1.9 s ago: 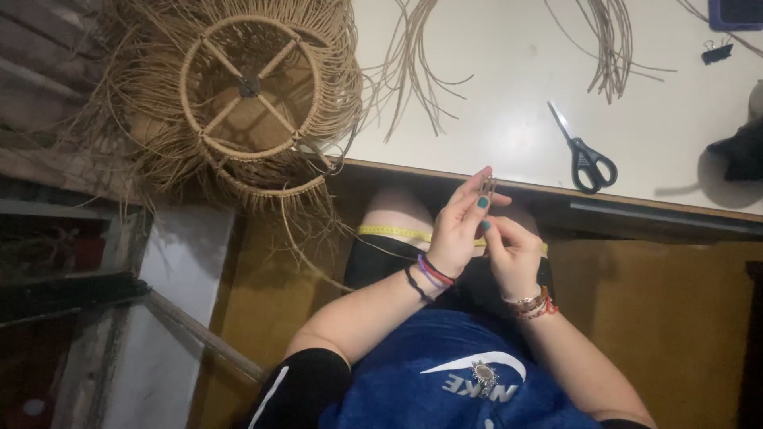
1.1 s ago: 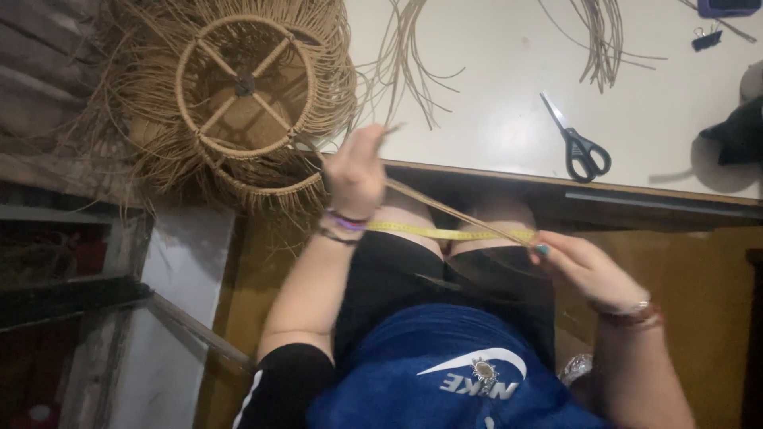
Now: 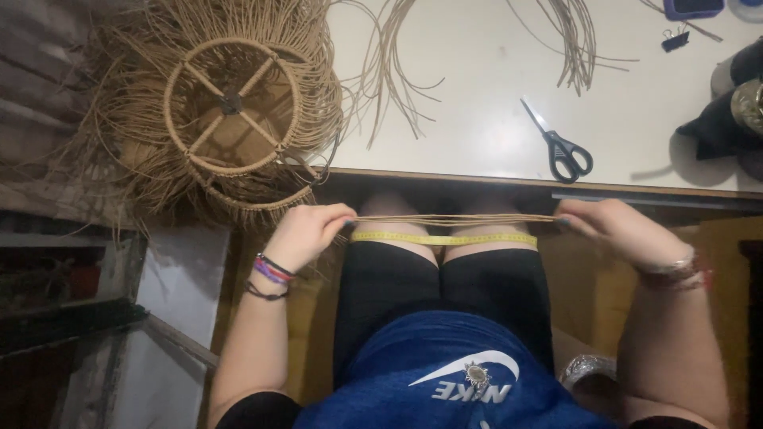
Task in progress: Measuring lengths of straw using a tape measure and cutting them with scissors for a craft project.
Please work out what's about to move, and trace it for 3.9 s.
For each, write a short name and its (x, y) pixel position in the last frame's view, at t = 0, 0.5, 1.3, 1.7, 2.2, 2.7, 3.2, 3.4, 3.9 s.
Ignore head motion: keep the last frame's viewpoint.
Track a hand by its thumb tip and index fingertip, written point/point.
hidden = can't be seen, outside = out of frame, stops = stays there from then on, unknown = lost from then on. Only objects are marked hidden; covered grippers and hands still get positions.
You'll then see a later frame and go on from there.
black-handled scissors: (553, 142) (553, 142) (517, 234) (493, 222) (489, 228) (545, 135) stops
bunch of cut straw lengths: (453, 219) (480, 210) (431, 197) (455, 214) (452, 235) (431, 238) (444, 228) (459, 230) (460, 229)
long straw cord: (348, 222) (348, 232) (347, 249) (351, 255) (356, 251) (349, 250) (358, 259) (366, 258) (364, 256)
left hand: (344, 222)/(352, 215) (467, 222)/(478, 208) (427, 206)/(439, 201) (447, 218)/(456, 216) (453, 234)/(451, 254) (442, 231)/(444, 245) (446, 191)/(464, 199) (465, 199)/(485, 202) (468, 202)/(485, 212)
right hand: (562, 221)/(568, 235) (492, 199)/(492, 188) (545, 266)/(514, 264) (483, 252)/(485, 234) (489, 258)/(493, 258) (565, 160)/(567, 146) (481, 228)/(468, 227) (470, 229)/(459, 229) (470, 229)/(464, 232)

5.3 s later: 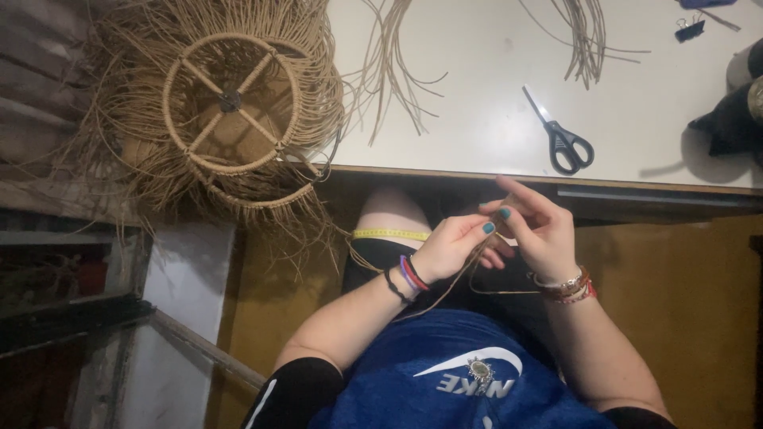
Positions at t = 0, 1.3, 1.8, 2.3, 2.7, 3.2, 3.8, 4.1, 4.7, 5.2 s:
black-handled scissors: (554, 132) (554, 132) (554, 132) (554, 132) (554, 132) (566, 133) (489, 219) (487, 226) (562, 149) (561, 149)
bunch of cut straw lengths: (467, 262) (440, 261) (471, 221) (473, 223) (497, 193) (444, 188) (460, 204) (463, 223) (445, 228) (464, 204)
long straw cord: (364, 262) (369, 261) (303, 260) (247, 264) (267, 283) (267, 286) (278, 290) (277, 293) (277, 288) (280, 286)
left hand: (487, 222)/(504, 224) (344, 180)/(342, 164) (433, 227)/(445, 217) (393, 229)/(388, 193) (479, 216)/(483, 210) (433, 204)/(445, 205) (449, 213)/(456, 207) (457, 236)/(456, 249) (452, 233)/(478, 199) (472, 209)/(480, 226)
right hand: (503, 208)/(502, 176) (539, 250)/(534, 258) (533, 225)/(541, 237) (543, 220)/(549, 234) (522, 173)/(524, 172) (570, 170)/(587, 157) (487, 247)/(481, 232) (485, 248)/(482, 244) (573, 174)/(584, 157) (530, 221)/(519, 209)

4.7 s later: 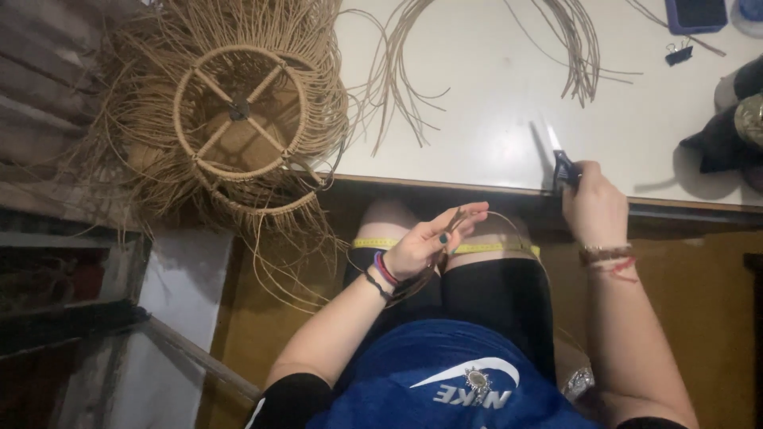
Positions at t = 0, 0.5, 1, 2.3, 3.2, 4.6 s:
yellow tape measure: (471, 248) (471, 248) (471, 248) (471, 248) (448, 282) (439, 275)
bunch of cut straw lengths: (446, 236) (465, 212) (515, 196) hidden hidden hidden
long straw cord: (280, 292) (282, 290) (274, 276) hidden hidden (456, 246)
left hand: (453, 240)/(479, 208) (473, 217)/(480, 234) (416, 247)/(426, 251) (459, 226)/(484, 214) (415, 302)/(412, 280) (421, 264)/(419, 260)
right hand: (570, 186)/(580, 170) (529, 230)/(518, 218) (626, 205)/(615, 198) (591, 186)/(577, 170) (514, 258)/(510, 246) (471, 263)/(470, 268)

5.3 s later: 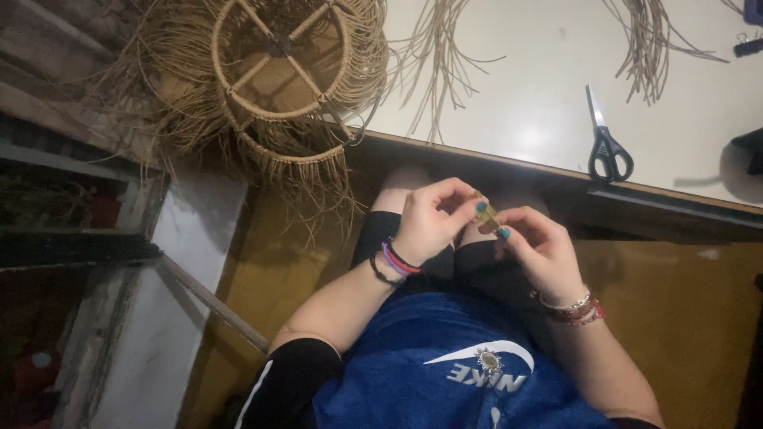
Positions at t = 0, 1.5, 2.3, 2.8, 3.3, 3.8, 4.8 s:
yellow tape measure: (485, 216) (509, 237) (497, 237) (523, 230) (530, 227) (542, 231) (542, 231)
long straw cord: (492, 219) hidden (492, 232) (517, 225) (514, 226) (515, 232) (511, 233)
left hand: (482, 206)/(480, 198) (497, 228)/(495, 226) (465, 218)/(477, 195) (468, 217)/(475, 218) (443, 215)/(459, 209) (427, 218)/(435, 211) (420, 217)/(425, 212)
right hand: (502, 230)/(494, 225) (527, 237)/(514, 237) (540, 241)/(527, 240) (573, 241)/(560, 236) (592, 247)/(577, 241) (604, 256)/(591, 253) (604, 258)/(599, 255)

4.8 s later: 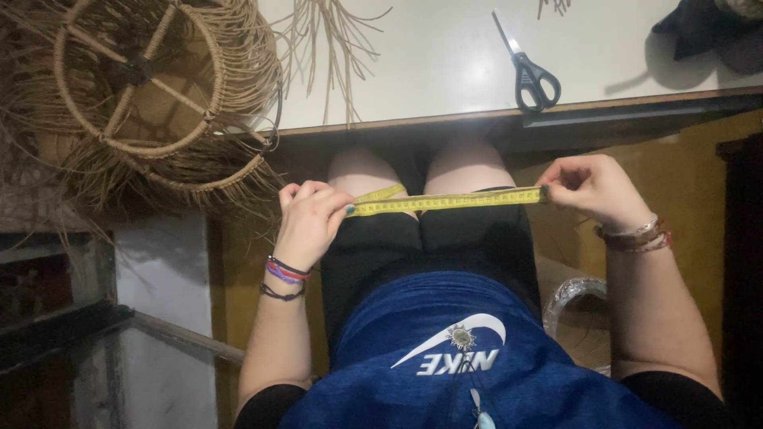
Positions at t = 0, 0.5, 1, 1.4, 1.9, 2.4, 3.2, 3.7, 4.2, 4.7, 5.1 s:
black-handled scissors: (523, 63) (523, 63) (523, 63) (518, 76) (446, 201) (426, 210) (489, 84) stops
yellow tape measure: (444, 203) (425, 240) (418, 203) stops
thin bunch of cut straw lengths: hidden hidden hidden hidden hidden (455, 170) (449, 205) (445, 179) (426, 182) (460, 208) (457, 210)
long straw cord: (447, 195) (433, 222) (330, 258) (311, 255) (301, 243) (300, 240) (302, 242) (316, 233) (311, 228) (395, 195) (445, 213)
left hand: (349, 208)/(354, 201) (354, 272)/(359, 243) (439, 199)/(446, 197) (411, 187)/(415, 189) (403, 181)/(405, 186) (411, 199)/(418, 215) (416, 221)/(417, 237) (424, 165)/(430, 162) (387, 148)/(395, 150) (280, 141)/(209, 119) (426, 219)/(430, 217)
right hand: (547, 193)/(542, 191) (531, 215)/(517, 212) (509, 136)/(500, 119) (531, 99)/(551, 100) (448, 246)/(445, 206) (424, 245)/(425, 212) (465, 145)/(442, 162) (453, 183)/(446, 185) (452, 195)/(446, 194) (499, 215)/(491, 209) (494, 215)/(483, 207)

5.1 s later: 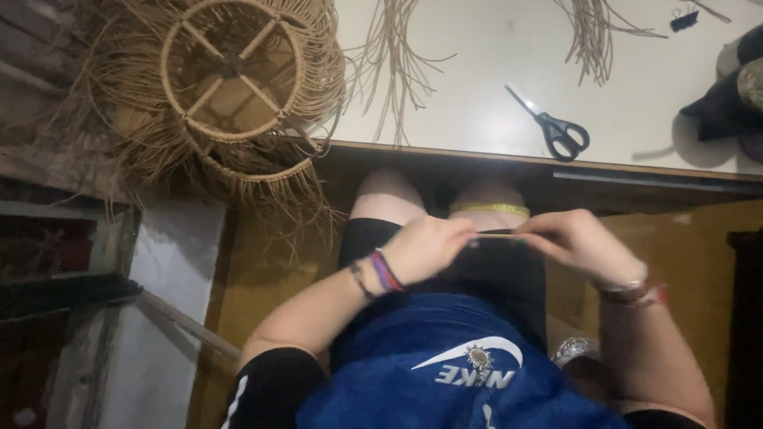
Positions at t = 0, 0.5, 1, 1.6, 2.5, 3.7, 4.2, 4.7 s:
black-handled scissors: (547, 123) (547, 123) (547, 123) (547, 123) (564, 154) (541, 153) (544, 128) (544, 128)
thin bunch of cut straw lengths: (495, 235) (478, 227) (495, 216) (494, 217) (446, 184) (474, 209) (466, 209) (476, 188)
long straw cord: (483, 236) (430, 218) (359, 212) (377, 219) (346, 217) (367, 220) (363, 225) (372, 228)
left hand: (468, 236)/(471, 236) (406, 227)/(410, 192) (437, 223)/(439, 220) (487, 218)/(485, 222) (430, 200)/(435, 210) (451, 236)/(449, 245) (451, 223)/(448, 243) (473, 191)/(490, 189)
right hand: (528, 246)/(518, 237) (525, 235)/(518, 227) (569, 224)/(561, 216) (507, 223)/(502, 218) (552, 194)/(554, 167) (539, 191)/(559, 144) (503, 203)/(476, 219) (474, 216)/(469, 214)

